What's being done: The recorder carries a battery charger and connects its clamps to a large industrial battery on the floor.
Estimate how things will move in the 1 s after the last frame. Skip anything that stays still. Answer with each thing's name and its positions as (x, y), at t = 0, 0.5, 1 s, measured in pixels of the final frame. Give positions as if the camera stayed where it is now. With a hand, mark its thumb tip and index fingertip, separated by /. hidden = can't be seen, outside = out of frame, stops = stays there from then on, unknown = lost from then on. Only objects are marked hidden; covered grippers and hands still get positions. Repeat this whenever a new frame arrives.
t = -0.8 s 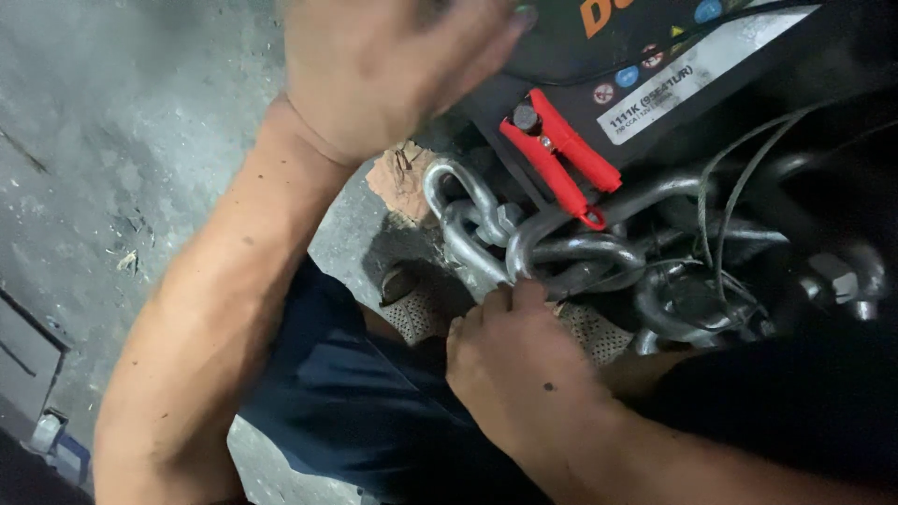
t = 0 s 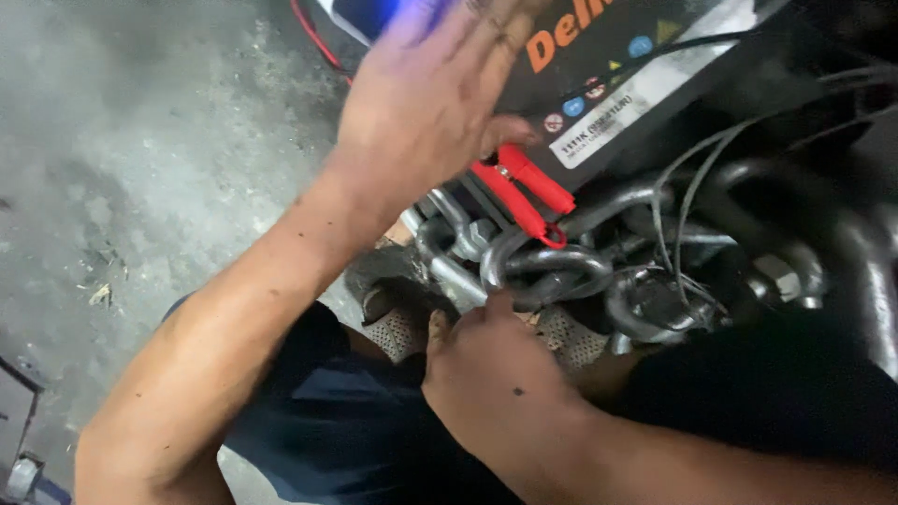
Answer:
left hand: (531, 135)/outside (442, 110)/(467, 52) (259, 68)/(250, 48)
right hand: (468, 378)/(446, 317) (481, 349)/(483, 325) (477, 328)/(480, 314)

